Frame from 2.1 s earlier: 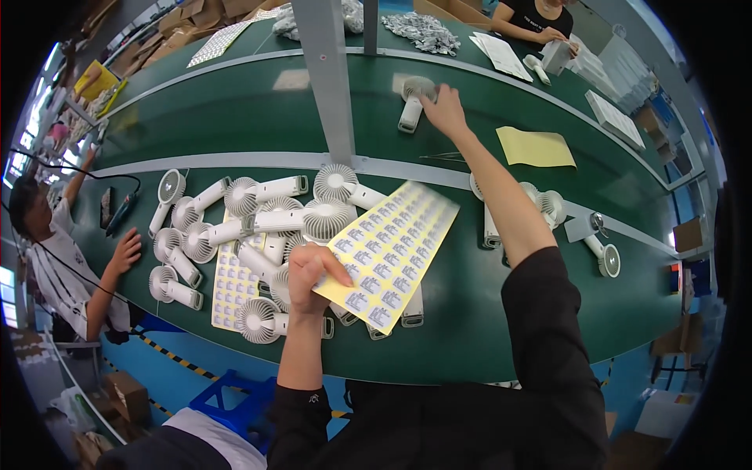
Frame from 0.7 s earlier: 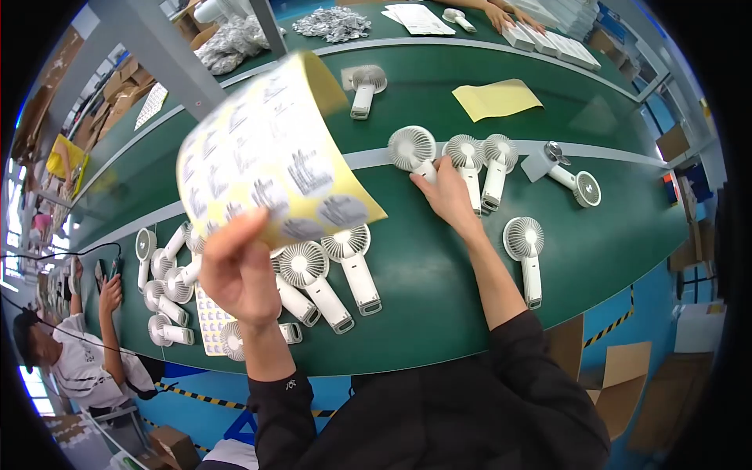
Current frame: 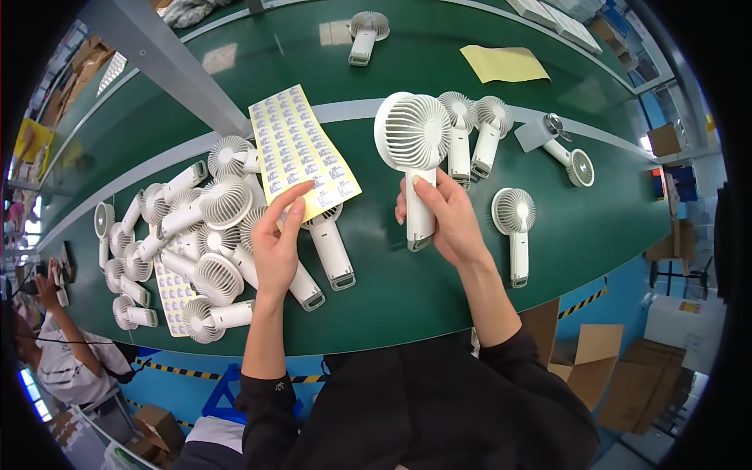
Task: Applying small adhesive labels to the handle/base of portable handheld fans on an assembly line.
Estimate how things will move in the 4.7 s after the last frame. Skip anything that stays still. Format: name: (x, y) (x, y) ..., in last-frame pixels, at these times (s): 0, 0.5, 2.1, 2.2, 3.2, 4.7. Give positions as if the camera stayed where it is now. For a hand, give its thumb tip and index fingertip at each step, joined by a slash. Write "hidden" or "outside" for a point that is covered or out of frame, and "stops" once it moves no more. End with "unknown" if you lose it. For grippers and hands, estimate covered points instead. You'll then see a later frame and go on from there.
yellow label sheet: (300, 153) (304, 154) (315, 164) (317, 164) (301, 162) (303, 158)
white handheld fan: (415, 155) (405, 174) (382, 181) stops
white handheld fan: (458, 132) (458, 132) (458, 132) (458, 132) (458, 132) (448, 146)
left hand: (299, 203)/(310, 185) (303, 203)/(313, 186) (333, 224)/(334, 206) (331, 222)/(334, 206) (300, 205)/(307, 194) (299, 213)/(308, 200)
right hand: (417, 180)/(403, 179) (406, 214)/(393, 201) (363, 222)/(355, 210) (362, 224)/(355, 212) (392, 170)/(397, 168) (415, 102)/(431, 103)

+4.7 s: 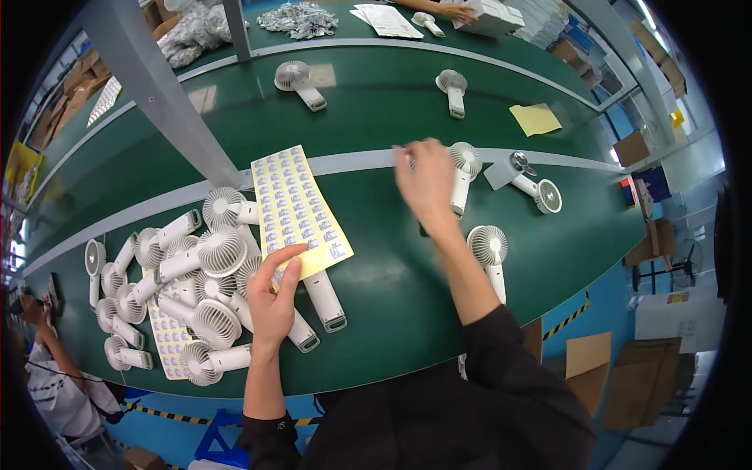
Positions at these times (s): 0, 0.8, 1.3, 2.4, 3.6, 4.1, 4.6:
yellow label sheet: (297, 211) (307, 213) (297, 194) (305, 215) (319, 217) (330, 220) (336, 222)
white handheld fan: (425, 194) (416, 214) (346, 263) (418, 228) (385, 271) (378, 277) (378, 277)
left hand: (296, 262)/(303, 250) (309, 263)/(316, 248) (338, 292)/(336, 257) (329, 274)/(331, 237) (327, 269)/(324, 240) (336, 275)/(339, 256) (329, 269)/(330, 257)
right hand: (395, 154)/(409, 154) (414, 231)/(406, 226) (365, 295)/(351, 271) (390, 253)/(388, 242) (382, 289)/(396, 285) (372, 272)/(371, 247) (366, 272)/(363, 255)

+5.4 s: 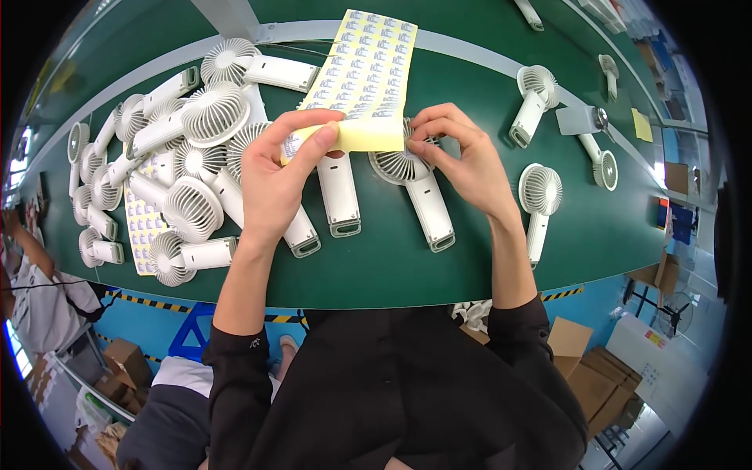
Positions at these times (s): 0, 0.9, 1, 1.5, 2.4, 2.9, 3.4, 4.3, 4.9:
yellow label sheet: (362, 85) (364, 82) (364, 82) (363, 83) (373, 82) (392, 99) (395, 96) (394, 91) (378, 92)
white handheld fan: (414, 179) (414, 179) (414, 179) (414, 179) outside (493, 2) stops
white handheld fan: (533, 101) (533, 101) (533, 101) (533, 101) (533, 101) (531, 95) (528, 96) (503, 135) (437, 193)
right hand: (418, 148)/(417, 143) (416, 149)/(415, 140) (416, 149)/(415, 140) (416, 148)/(413, 137) outside/(392, 6) (531, 90)/(547, 104) (524, 107)/(511, 107) (492, 185)/(472, 151) (451, 186)/(465, 185)

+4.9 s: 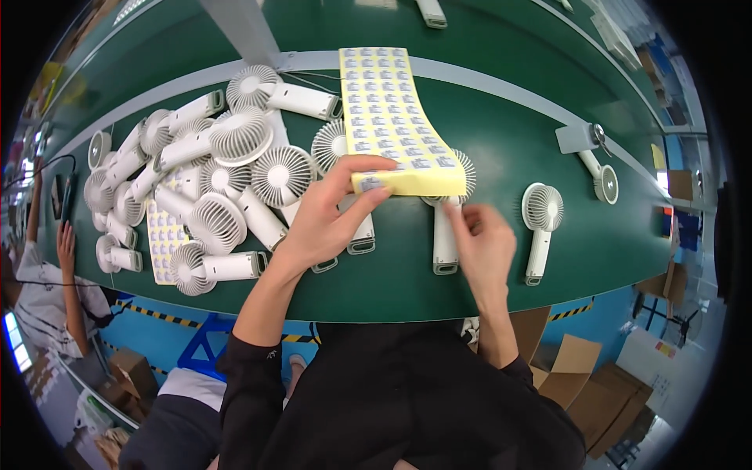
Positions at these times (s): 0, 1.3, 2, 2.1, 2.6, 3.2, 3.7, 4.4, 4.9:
yellow label sheet: (391, 121) (383, 110) (376, 110) (378, 111) (376, 111) (370, 110) stops
small round label sticker: hidden (432, 139) (436, 137) (436, 137) hidden hidden hidden hidden (452, 127)
left hand: (384, 192)/(388, 162) (334, 160)/(350, 144) (332, 155)/(347, 142) (336, 156)/(349, 141) (345, 158)/(352, 140) (350, 156)/(352, 137) (348, 158)/(349, 139) (350, 159)/(350, 140) (371, 176)/(382, 143)
right hand: (458, 207)/(471, 207) (457, 135)/(460, 131) (442, 147)/(442, 135) (443, 144)/(443, 132) (444, 149)/(446, 139) (449, 145)/(453, 143) (452, 149)/(446, 138) (447, 149)/(448, 145) (468, 130)/(467, 128)

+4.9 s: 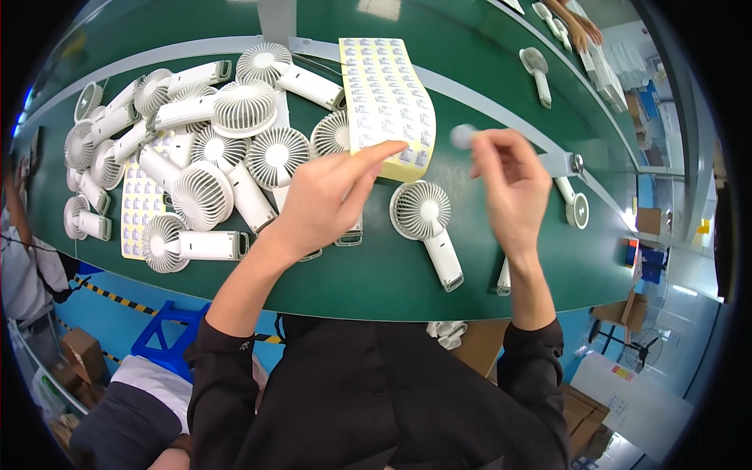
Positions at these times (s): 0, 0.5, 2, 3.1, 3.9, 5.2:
yellow label sheet: (387, 106) (407, 119) (385, 112) (382, 113) (382, 98) (389, 104)
white handheld fan: (428, 227) (428, 227) (428, 227) (428, 227) (475, 146) (492, 22)
white handheld fan: (505, 273) (505, 273) (505, 273) (505, 273) (505, 273) (521, 201)
small round label sticker: (463, 136) (412, 154) (437, 200) hidden hidden hidden
left hand: (375, 170)/(393, 139) (386, 181)/(397, 150) (347, 135)/(358, 114) (347, 136)/(358, 114) (349, 147)/(357, 121) (355, 152)/(365, 138)
right hand: (473, 142)/(472, 140) (424, 158)/(422, 144) (440, 201)/(446, 197) (445, 210)/(460, 220) (466, 162)/(451, 164) (490, 216)/(482, 212)

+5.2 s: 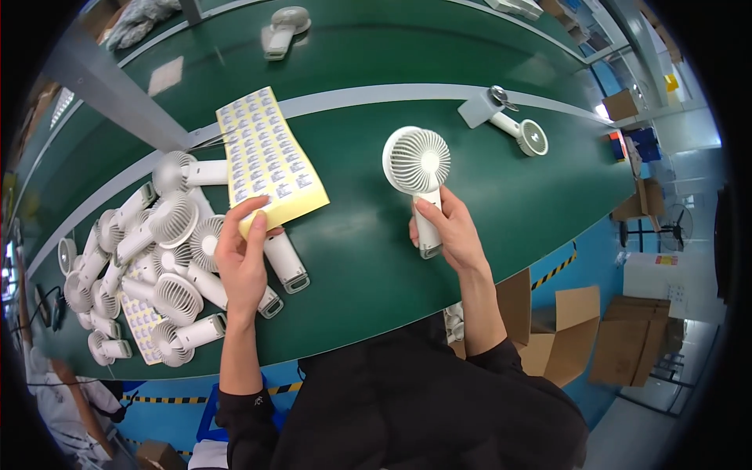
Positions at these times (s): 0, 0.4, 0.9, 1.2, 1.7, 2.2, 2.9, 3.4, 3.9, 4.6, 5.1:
yellow label sheet: (268, 159) (264, 158) (286, 153) (325, 157) (324, 154) (297, 168) (279, 175) (265, 168) (262, 173) (228, 180) (243, 172)
white handheld fan: (419, 179) (350, 179) (275, 229) (271, 226) (289, 214) (377, 200) (367, 209) (383, 193) (294, 247) (321, 236) (350, 215)
left hand: (259, 215)/(265, 198) (271, 221)/(277, 195) (303, 253)/(295, 214) (299, 268)/(301, 215) (302, 248)/(304, 219) (260, 222)/(263, 193) (274, 226)/(269, 200) (283, 234)/(276, 191) (329, 263)/(340, 249) (212, 226)/(212, 187) (244, 216)/(235, 183)
right hand: (419, 199)/(414, 197) (363, 203)/(350, 206) (300, 277)/(287, 237) (294, 272)/(301, 234) (306, 266)/(312, 237) (374, 220)/(373, 217) (385, 214)/(368, 235) (402, 218)/(372, 228) (323, 280)/(303, 272) (361, 253)/(332, 275) (356, 241)/(363, 243)

